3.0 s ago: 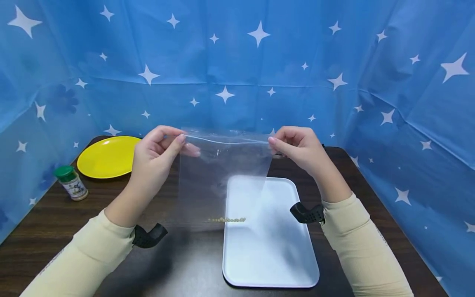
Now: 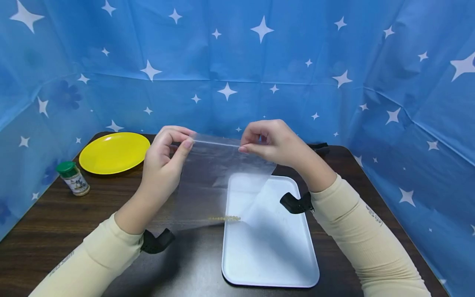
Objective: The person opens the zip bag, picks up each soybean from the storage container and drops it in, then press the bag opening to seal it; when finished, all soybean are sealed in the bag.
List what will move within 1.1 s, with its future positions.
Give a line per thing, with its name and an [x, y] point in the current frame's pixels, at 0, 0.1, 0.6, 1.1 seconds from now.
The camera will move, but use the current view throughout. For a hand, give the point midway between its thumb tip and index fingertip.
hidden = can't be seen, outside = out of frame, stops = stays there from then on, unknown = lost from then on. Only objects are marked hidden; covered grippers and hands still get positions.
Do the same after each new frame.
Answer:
left hand: [190, 144] [190, 143] [187, 143] [179, 142]
right hand: [239, 151] [242, 150] [250, 153] [257, 155]

